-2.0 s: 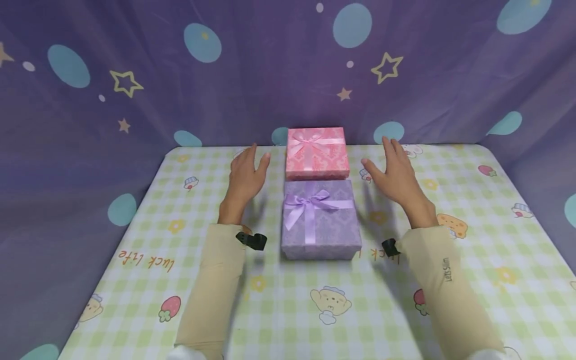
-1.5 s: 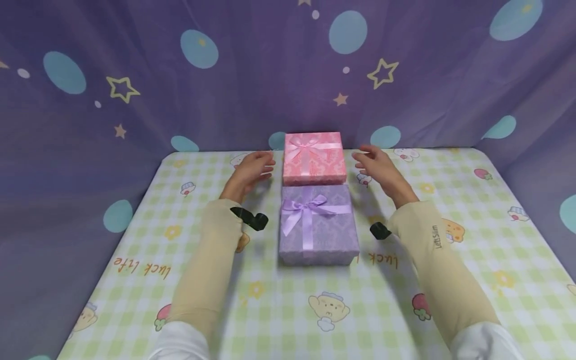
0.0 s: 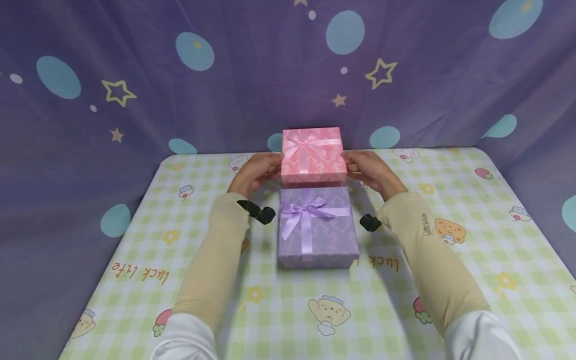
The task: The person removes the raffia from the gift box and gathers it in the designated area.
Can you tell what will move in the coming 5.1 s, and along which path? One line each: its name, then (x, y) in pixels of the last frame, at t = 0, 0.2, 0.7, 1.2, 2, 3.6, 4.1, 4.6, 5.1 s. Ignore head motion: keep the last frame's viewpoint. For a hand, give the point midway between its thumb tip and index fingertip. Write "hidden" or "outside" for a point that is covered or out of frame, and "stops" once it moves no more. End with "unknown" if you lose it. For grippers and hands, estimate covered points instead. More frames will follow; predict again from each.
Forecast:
pink gift box lid: (313, 154) (313, 153) (315, 139) (310, 128) (294, 136) (233, 162) (230, 167) (229, 173) (232, 177)
left hand: (280, 158) (280, 156) (275, 138) (268, 130) (246, 125) (202, 160) (199, 168) (198, 175) (198, 178)
right hand: (335, 155) (335, 153) (338, 138) (339, 128) (325, 127) (256, 156) (248, 166) (248, 172) (250, 178)

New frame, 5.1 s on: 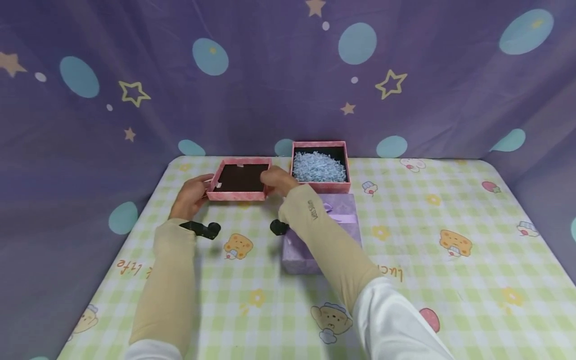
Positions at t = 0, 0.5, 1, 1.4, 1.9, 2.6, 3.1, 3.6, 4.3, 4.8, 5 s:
light blue raffia bundle: (320, 168) (320, 168) (320, 168) (320, 168) (320, 168) (320, 168) (308, 167) (314, 165) (317, 155) (326, 146) (332, 144)
left hand: (206, 179) (206, 177) (200, 159) (234, 147) (269, 154) (285, 166) stops
right hand: (257, 181) (250, 179) (250, 149) (269, 136) (293, 140) (303, 159) (306, 169) (311, 157) (319, 142) (329, 131) (336, 128)

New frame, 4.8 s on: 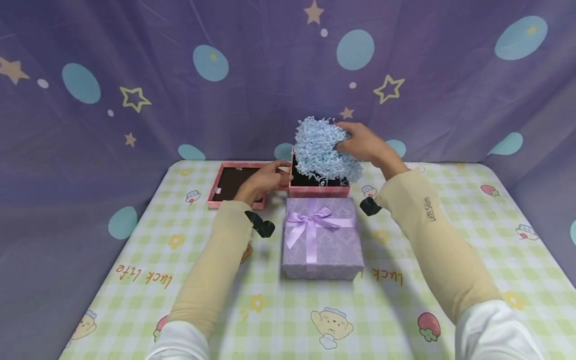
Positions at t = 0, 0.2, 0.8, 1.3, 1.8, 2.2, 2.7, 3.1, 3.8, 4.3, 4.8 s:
light blue raffia bundle: (324, 151) (330, 149) (350, 149) (368, 151) (380, 159) (389, 165) (399, 173) (409, 178) (404, 184) (403, 183) (404, 188)
right hand: (328, 135) (335, 132) (355, 139) (373, 139) (386, 144) (396, 149) (406, 159) (418, 164) (405, 170) (403, 168) (402, 161)

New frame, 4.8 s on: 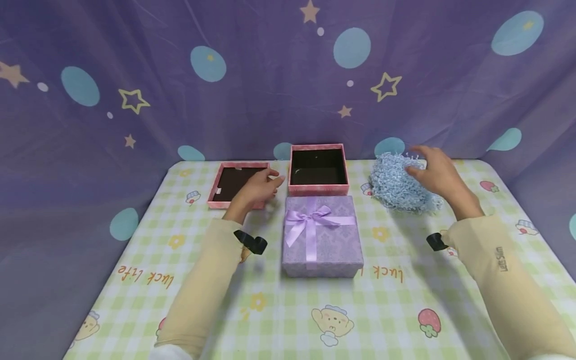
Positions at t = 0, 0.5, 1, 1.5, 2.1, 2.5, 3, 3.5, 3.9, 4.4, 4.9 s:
purple gift box lid: (321, 231) (321, 231) (321, 231) (322, 231) (322, 230) (322, 229) (323, 228) (323, 227) (323, 226) (323, 223) (324, 218)
left hand: (275, 176) (277, 196) (281, 210) (282, 214) (282, 213) (282, 212) (282, 212) (282, 210) (281, 209) (281, 206) (279, 198)
right hand: (400, 158) (377, 173) (351, 207) (345, 221) (346, 221) (346, 220) (346, 219) (347, 217) (348, 215) (348, 212) (352, 205)

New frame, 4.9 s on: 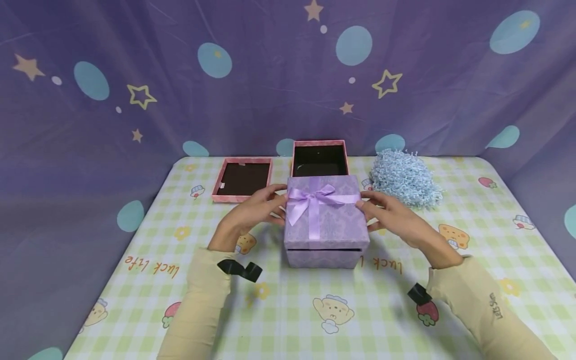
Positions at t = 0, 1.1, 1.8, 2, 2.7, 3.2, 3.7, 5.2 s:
purple gift box lid: (326, 211) (323, 173) (313, 177) (305, 180) (275, 187) (253, 194) (242, 205) (227, 229)
left hand: (283, 191) (280, 173) (264, 167) (260, 172) (234, 181) (215, 189) (206, 200) (195, 224)
right hand: (353, 198) (358, 175) (349, 173) (341, 175) (305, 187) (281, 199) (264, 212) (249, 236)

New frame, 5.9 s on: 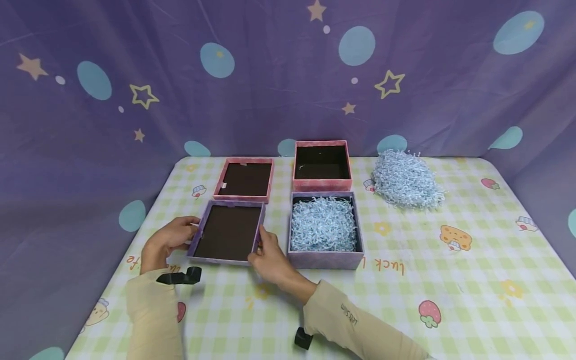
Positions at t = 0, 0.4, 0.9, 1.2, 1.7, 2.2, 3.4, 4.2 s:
light blue raffia bundle: (324, 225) (324, 225) (324, 225) (324, 225) (324, 225) (324, 225) (324, 225) (306, 228)
left hand: (196, 228) (195, 229) (195, 228) (195, 228) (192, 223) (200, 199) (283, 201) (287, 201)
right hand: (250, 240) (250, 242) (250, 241) (250, 242) (246, 236) (235, 224) (306, 218) (298, 227)

